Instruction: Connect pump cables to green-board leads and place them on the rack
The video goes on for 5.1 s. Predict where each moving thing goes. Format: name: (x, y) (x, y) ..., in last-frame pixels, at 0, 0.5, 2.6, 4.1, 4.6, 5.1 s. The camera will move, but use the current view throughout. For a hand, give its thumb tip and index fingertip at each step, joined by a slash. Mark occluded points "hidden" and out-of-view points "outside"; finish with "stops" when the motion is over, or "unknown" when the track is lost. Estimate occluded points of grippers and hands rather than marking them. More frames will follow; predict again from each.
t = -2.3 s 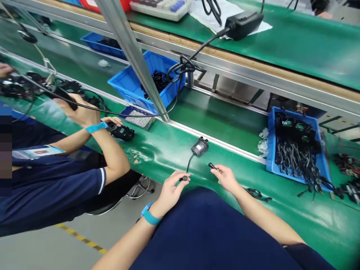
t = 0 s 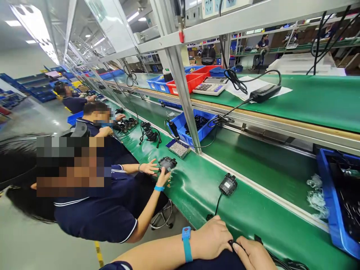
black pump with cable: (228, 184) (227, 185) (222, 189) hidden hidden hidden
green-board controller with leads: (241, 246) (245, 244) (234, 221) hidden hidden hidden
left hand: (235, 254)/(226, 244) (236, 247)/(230, 243) (222, 218)/(224, 207) unknown
right hand: (234, 245)/(239, 257) (235, 240)/(239, 253) (225, 206)/(227, 221) unknown

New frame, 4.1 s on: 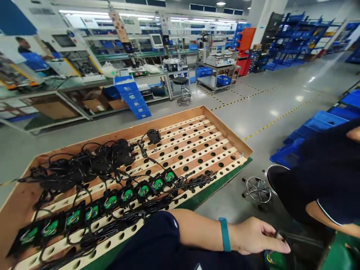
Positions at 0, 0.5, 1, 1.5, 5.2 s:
green-board controller with leads: (277, 259) (186, 160) (183, 166) (180, 170) hidden
left hand: (293, 254)/(283, 249) (183, 150)/(185, 154) unknown

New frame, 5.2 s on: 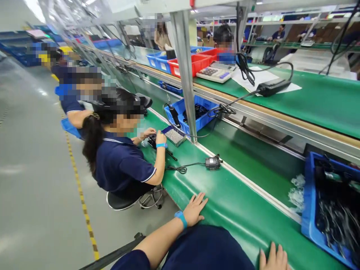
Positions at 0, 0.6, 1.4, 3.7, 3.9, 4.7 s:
black pump with cable: (213, 163) (213, 163) (203, 157) (226, 174) (229, 176) (234, 180)
green-board controller with leads: hidden hidden hidden (249, 226) (253, 230) (251, 234)
left hand: (200, 217)/(206, 198) (201, 219)/(204, 198) (204, 161)/(197, 153) (179, 205)/(178, 201) (190, 206)/(190, 200) (214, 215)/(220, 209)

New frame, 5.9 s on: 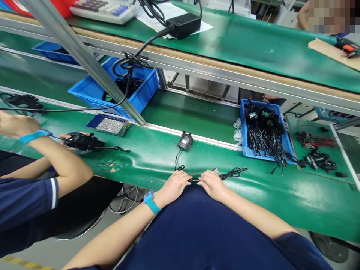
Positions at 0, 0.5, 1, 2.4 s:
black pump with cable: (185, 142) (189, 142) (192, 141) (180, 147)
green-board controller with leads: (215, 174) (214, 175) (215, 178) (203, 192)
right hand: (199, 182)/(199, 182) (189, 185)/(192, 179) (189, 184)/(194, 185) (182, 184)/(189, 190)

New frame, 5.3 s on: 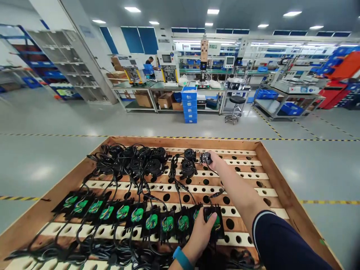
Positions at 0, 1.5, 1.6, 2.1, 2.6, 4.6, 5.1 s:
green-board controller with leads: (214, 221) (217, 217) (222, 218) (220, 223) (217, 221) hidden hidden
left hand: (216, 211)/(212, 207) (216, 206)/(212, 201) (218, 209)/(214, 206) (218, 190)/(211, 188) (214, 176)/(213, 174) unknown
right hand: (207, 153)/(205, 157) outside/(229, 261) outside/(242, 261) (231, 251)/(228, 232) (224, 239)/(223, 232) unknown

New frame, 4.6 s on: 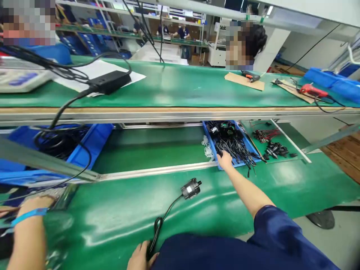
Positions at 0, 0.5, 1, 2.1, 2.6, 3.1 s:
black pump with cable: (191, 189) (191, 191) (188, 190) (128, 218) (127, 221) (130, 218)
green-board controller with leads: hidden hidden (219, 162) (204, 214) (181, 230) (177, 222)
left hand: (154, 251)/(150, 246) (132, 258)/(134, 256) (113, 248)/(112, 252) outside/(118, 269) (134, 267)/(141, 251) (147, 261)/(150, 250)
right hand: (218, 154)/(222, 150) (221, 134)/(222, 136) (223, 162)/(225, 164) (180, 231)/(181, 230) (151, 255)/(148, 250) (156, 247)/(155, 248)

